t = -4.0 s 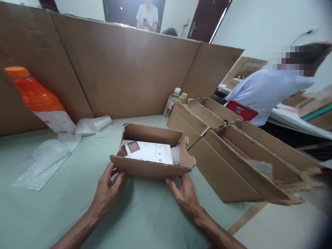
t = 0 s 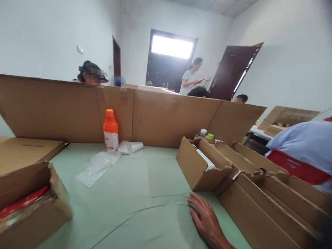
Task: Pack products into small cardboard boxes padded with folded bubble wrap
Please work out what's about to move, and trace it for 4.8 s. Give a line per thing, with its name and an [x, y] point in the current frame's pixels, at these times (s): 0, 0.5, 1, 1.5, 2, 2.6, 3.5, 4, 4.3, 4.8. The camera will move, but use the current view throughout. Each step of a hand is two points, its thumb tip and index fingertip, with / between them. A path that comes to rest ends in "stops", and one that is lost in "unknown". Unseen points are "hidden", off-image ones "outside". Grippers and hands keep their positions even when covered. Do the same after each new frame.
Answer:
small cardboard box with red snack packets: hidden hidden [105, 195] [119, 174] [119, 173] [118, 171] [121, 155] stops
bubble wrap sheet: [133, 147] [133, 147] [133, 147] [133, 147] [139, 144] [157, 167] [158, 164] [151, 206] [144, 242] [142, 244]
right hand: [191, 207]/[185, 202] [132, 244]/[128, 203] [130, 219]/[132, 186] [151, 162]/[147, 155] [139, 142]/[140, 142] [153, 180]/[153, 164] [150, 167]/[152, 157] [162, 207]/[155, 205] [161, 243]/[152, 228] [144, 206]/[135, 199]

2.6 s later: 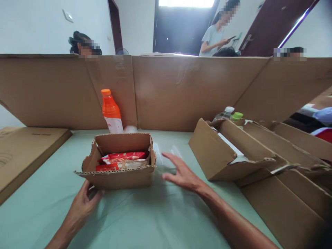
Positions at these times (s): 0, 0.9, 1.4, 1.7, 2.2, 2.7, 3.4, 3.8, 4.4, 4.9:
small cardboard box with red snack packets: [121, 163] [123, 145] stops
bubble wrap sheet: [166, 156] [168, 153] [158, 209] outside outside [147, 229] [142, 226] [140, 224] [139, 224] [144, 231]
left hand: [105, 187]/[100, 177] [112, 189]/[107, 176] [129, 228]/[131, 194] outside outside [136, 247]/[142, 218] outside outside/[140, 236] [131, 241]/[136, 221] [132, 233]/[136, 214]
right hand: [162, 172]/[162, 153] [158, 155]/[161, 145] [172, 209]/[163, 203] outside/[160, 229] [151, 201]/[141, 193] [182, 248]/[172, 231] outside/[147, 245] outside/[148, 242] [156, 241]/[146, 231] [153, 233]/[152, 212]

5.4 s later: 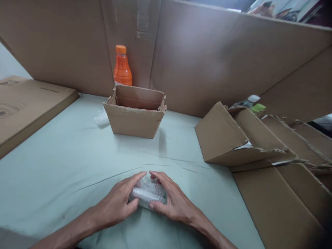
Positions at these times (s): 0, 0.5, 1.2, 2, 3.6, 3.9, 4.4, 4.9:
small cardboard box with red snack packets: [136, 113] [136, 113] [139, 113] [125, 163] [115, 149] [155, 156] [281, 231] [290, 224]
bubble wrap sheet: [147, 192] [146, 190] [150, 190] [166, 151] [278, 225] stops
left hand: [133, 198]/[146, 173] [139, 187]/[142, 163] [131, 113]/[134, 113] [88, 180]/[97, 179] [97, 165]/[93, 160] [129, 170]/[125, 160] [215, 184]/[204, 172] [226, 208]/[217, 187]
right hand: [150, 206]/[149, 174] [154, 192]/[152, 170] [156, 185]/[154, 182] [166, 151]/[165, 144] [147, 182]/[153, 158] [179, 189]/[184, 172] outside outside

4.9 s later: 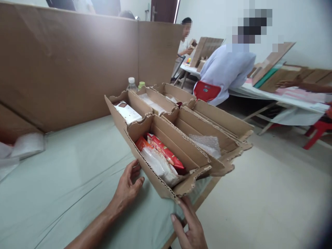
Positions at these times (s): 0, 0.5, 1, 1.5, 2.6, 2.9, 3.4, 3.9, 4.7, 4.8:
left hand: [144, 177]/[139, 163] [152, 229]/[162, 210] outside/[163, 236] outside outside outside outside outside outside outside
right hand: [175, 215]/[173, 194] [173, 211]/[168, 206] [162, 211]/[159, 205] [161, 213]/[157, 208] [163, 213]/[159, 208] [163, 213]/[159, 208] [163, 213]/[158, 209] [163, 213]/[156, 211] [159, 213]/[152, 212] [158, 212]/[152, 210]

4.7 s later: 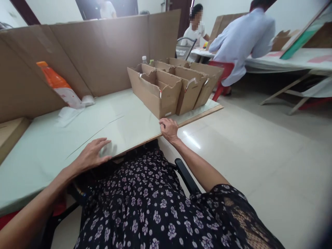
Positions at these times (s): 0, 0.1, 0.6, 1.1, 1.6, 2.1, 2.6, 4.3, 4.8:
bubble wrap sheet: hidden hidden hidden hidden hidden hidden hidden [156, 82] [163, 72]
left hand: [110, 155]/[110, 142] [107, 160]/[110, 145] [106, 162]/[110, 145] [104, 153]/[106, 146] [101, 152]/[104, 146] [101, 152]/[104, 146] [100, 152]/[104, 147] [118, 118]/[120, 115] [158, 70]/[166, 52]
right hand: [162, 125]/[159, 125] [162, 125]/[159, 125] [162, 124]/[159, 125] [163, 124]/[160, 124] [163, 124]/[160, 124] [163, 124]/[160, 124] [163, 124]/[159, 124] [171, 73]/[167, 75] [172, 72]/[169, 75]

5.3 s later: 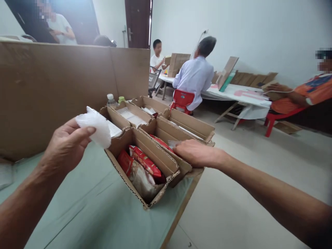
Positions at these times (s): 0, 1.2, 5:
bubble wrap sheet: [95, 127] [143, 156] [57, 140]
bubble wrap piece: [174, 145] [146, 151] [55, 140]
bubble wrap piece: [189, 132] [183, 130] [54, 139]
left hand: [98, 126]/[95, 120] [138, 164]/[145, 152] [46, 137]/[23, 111]
right hand: [183, 155]/[183, 160] [196, 137]/[194, 138] [131, 121]/[132, 118]

